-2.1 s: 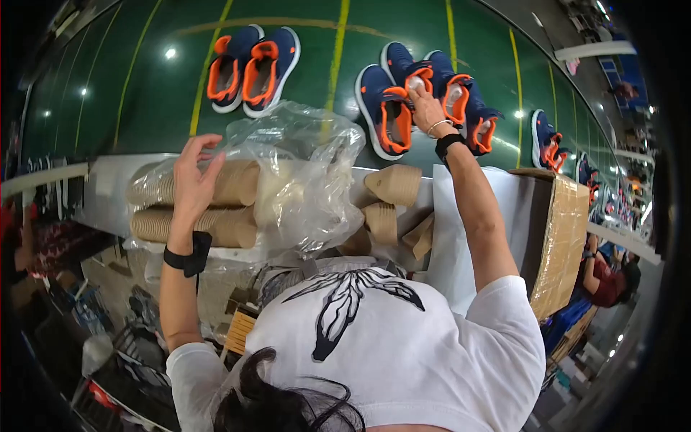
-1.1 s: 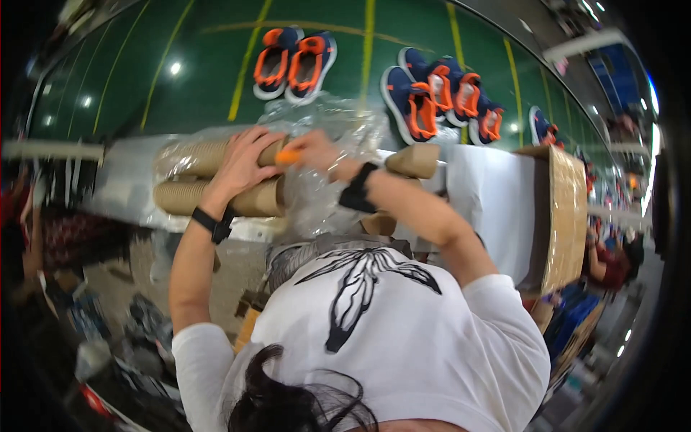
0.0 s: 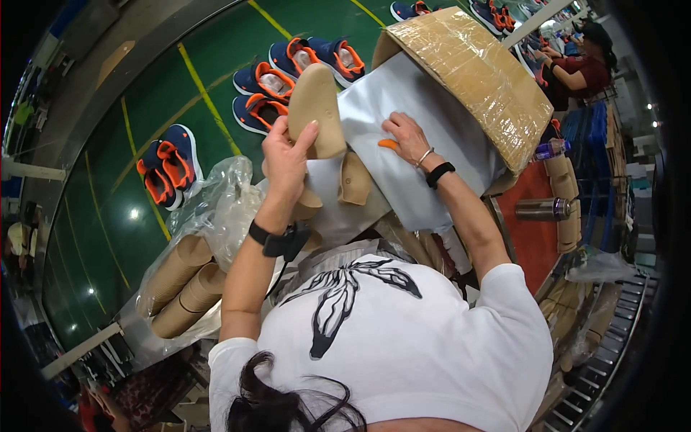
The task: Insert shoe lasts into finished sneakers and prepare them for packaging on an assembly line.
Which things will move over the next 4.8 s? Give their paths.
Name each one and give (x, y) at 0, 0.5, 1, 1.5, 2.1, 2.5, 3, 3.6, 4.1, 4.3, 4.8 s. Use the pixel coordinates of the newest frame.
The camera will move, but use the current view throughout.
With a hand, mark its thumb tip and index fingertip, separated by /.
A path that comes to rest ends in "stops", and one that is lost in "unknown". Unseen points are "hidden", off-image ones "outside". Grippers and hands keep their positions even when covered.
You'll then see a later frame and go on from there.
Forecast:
brown cardboard shoe insert: (316, 111) (348, 96) (367, 111) (407, 199) (313, 104) (270, 92) (277, 102) hidden hidden hidden hidden
white tissue paper sheet: (416, 140) (419, 154) (412, 158) (370, 91) (306, 98) (266, 89) (275, 100) (262, 111) stops
left hand: (315, 125)/(310, 120) (350, 106)/(343, 104) (373, 121)/(364, 115) (395, 211)/(405, 176) (351, 112)/(344, 85) (253, 98)/(257, 89) (270, 112)/(257, 103) (251, 108)/(246, 98) (261, 114)/(246, 99) (261, 117)/(244, 101) (260, 116)/(250, 101)
right hand: (389, 131)/(393, 126) (402, 134)/(406, 124) (437, 114)/(429, 107) (353, 55)/outside (313, 108)/(334, 77) (281, 115)/(286, 72) (277, 116)/(275, 93) (267, 150)/(262, 130) (295, 99)/(284, 88) (291, 104)/(278, 90) (276, 74)/(266, 54)

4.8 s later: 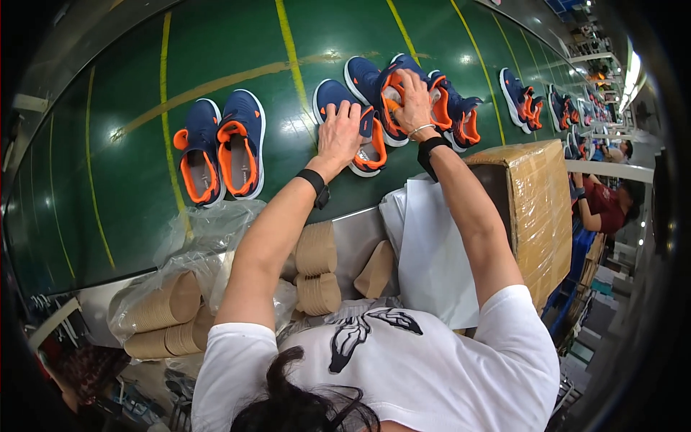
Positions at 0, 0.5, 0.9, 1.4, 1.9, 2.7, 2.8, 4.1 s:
navy and orange sneaker: (354, 127) (357, 126) (362, 114) stops
navy and orange sneaker: (377, 97) (380, 94) (406, 112) stops
white tissue paper sheet: (365, 136) hidden hidden hidden (388, 149) (388, 149) (388, 149) hidden
brown cardboard shoe insert: hidden hidden hidden (183, 293) (320, 350) (419, 251) (421, 251) hidden
white tissue paper sheet: (437, 251) (437, 251) (437, 251) (437, 251) (444, 241) (441, 256) (443, 256) (445, 280)
left hand: (356, 136)/(356, 113) (369, 143)/(349, 101) (151, 285)/(146, 275) (167, 305)/(159, 289) (316, 356)/(310, 342) (421, 256)/(425, 244) (425, 260)/(428, 247) (392, 309)/(415, 292)
right hand: (395, 96)/(402, 71) (395, 100)/(404, 85) (224, 232)/(209, 216) (193, 293)/(194, 288) (429, 261)/(438, 240) (445, 258)/(447, 251) (443, 259)/(446, 252) (468, 291)/(518, 268)

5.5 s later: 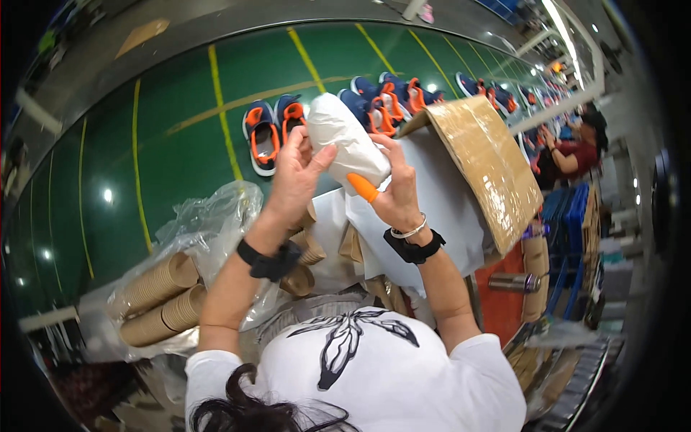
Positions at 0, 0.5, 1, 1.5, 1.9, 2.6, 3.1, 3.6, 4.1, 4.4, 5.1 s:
navy and orange sneaker: (260, 137) (263, 139) (265, 137) (279, 129) (277, 117) (262, 135) (211, 166) stops
navy and orange sneaker: (290, 119) (290, 119) (290, 119) (290, 119) (290, 119) (291, 124) (243, 150) stops
brown cardboard shoe insert: (345, 146) (285, 157) (285, 142) hidden hidden hidden hidden hidden hidden hidden hidden
white tissue paper sheet: (345, 140) (281, 154) (281, 138) (290, 137) (280, 136) (263, 135) (212, 168) stops
brown cardboard shoe insert: hidden hidden hidden hidden hidden hidden hidden (188, 308) (184, 305) (191, 298) (300, 297)
white tissue paper sheet: (432, 216) (432, 216) (432, 216) (432, 216) (432, 216) (432, 216) (432, 216) (432, 216) (432, 216) (432, 216) (376, 202)
left hand: (329, 150)/(322, 130) (266, 125)/(276, 112) (278, 123)/(274, 124) (297, 124)/(292, 121) (297, 125)/(292, 124) (256, 172)/(256, 166) (196, 299)/(181, 278) (199, 318)/(182, 287) (196, 321)/(174, 286) (206, 326)/(176, 285) (308, 310)/(302, 285)
right hand: (354, 177)/(378, 136) (289, 159)/(303, 139) (282, 155)/(291, 134) (291, 175)/(298, 151) (288, 170)/(293, 150) (286, 164)/(293, 155) (191, 234)/(187, 224) (197, 301)/(193, 297) (193, 318)/(194, 313) (203, 307)/(203, 300) (393, 186)/(391, 182)

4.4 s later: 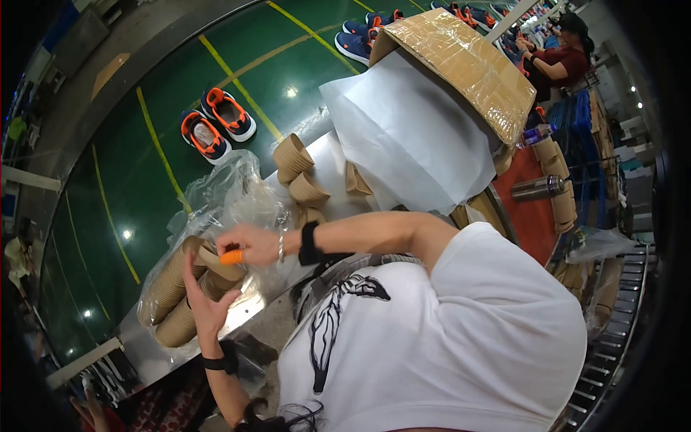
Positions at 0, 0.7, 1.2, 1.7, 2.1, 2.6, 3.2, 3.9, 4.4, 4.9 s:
navy and orange sneaker: (228, 113) (228, 113) (228, 113) (228, 113) (228, 113) (228, 113) (261, 96) (271, 93) (283, 73) (283, 73)
brown cardboard shoe insert: (216, 260) (320, 225) (341, 156) (350, 85) (322, 85) (268, 85) hidden hidden hidden hidden
white tissue paper sheet: (410, 132) (373, 127) (361, 148) (316, 57) (316, 81) (269, 85) hidden hidden (284, 74) (284, 74)
left hand: (237, 288)/(199, 252) (330, 235)/(320, 214) (350, 149)/(343, 125) (317, 74)/(318, 59) (318, 89)/(306, 65) (252, 79)/(245, 78) (263, 89)/(256, 86) (274, 84)/(272, 83) (158, 271)/(136, 271) (160, 317)/(151, 308)
right hand: (229, 266)/(228, 260) (385, 107)/(382, 103) (334, 110)/(316, 53) (350, 56)/(403, 7) (303, 70)/(307, 44) (278, 105)/(275, 73) (270, 108)/(268, 88) (280, 88)/(278, 76) (247, 156)/(226, 137) (246, 267)/(217, 252)

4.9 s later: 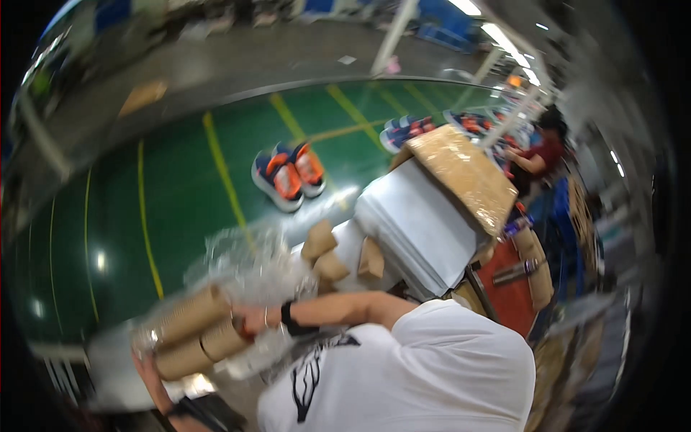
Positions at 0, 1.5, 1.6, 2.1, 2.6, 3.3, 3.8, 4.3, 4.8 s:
two long stacks of cardboard inserts: (194, 333) (232, 304) (283, 293) (496, 339) (520, 328) (521, 319) stops
clear plastic bag: (248, 292) (248, 292) (248, 292) (248, 292) (248, 292) (248, 292) (214, 297) (221, 301) (202, 322)
left hand: (148, 350)/(139, 338) (148, 344)/(117, 300) (192, 342)/(153, 277) (500, 325)/(509, 297) (535, 309)/(537, 295) (421, 320)/(428, 311) (172, 354)/(152, 374) (232, 333)/(222, 333) (197, 337)/(168, 339)
right hand: (250, 328)/(223, 307) (282, 289)/(276, 267) (333, 287)/(329, 263) (491, 370)/(494, 364) (514, 360)/(512, 355) (482, 351)/(484, 344) (355, 305)/(348, 291) (260, 268)/(262, 259) (251, 351)/(231, 333)

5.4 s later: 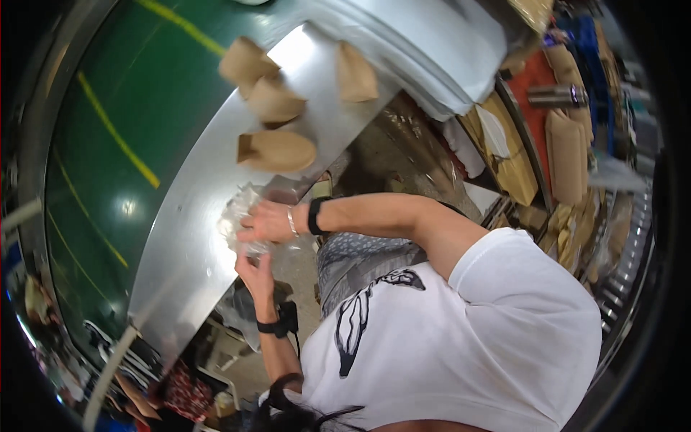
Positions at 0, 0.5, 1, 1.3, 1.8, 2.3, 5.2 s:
clear plastic bag: (254, 221) (444, 153) (391, 88) hidden hidden hidden hidden
navy sneaker with orange side stripes: (534, 5) (534, 5) (534, 5) (534, 5) (534, 5) (534, 5) (624, 122)
left hand: (267, 246)/(259, 238) (437, 195)/(439, 162) (368, 119)/(365, 111) (383, 163)/(380, 153) (444, 190)/(458, 180) (560, 24)/(572, 22) outside
right hand: (265, 230)/(247, 230) (424, 159)/(423, 149) (450, 184)/(454, 174) (440, 219)/(442, 212) (499, 186)/(505, 173) (610, 85)/(611, 77) (626, 150)/(628, 141)

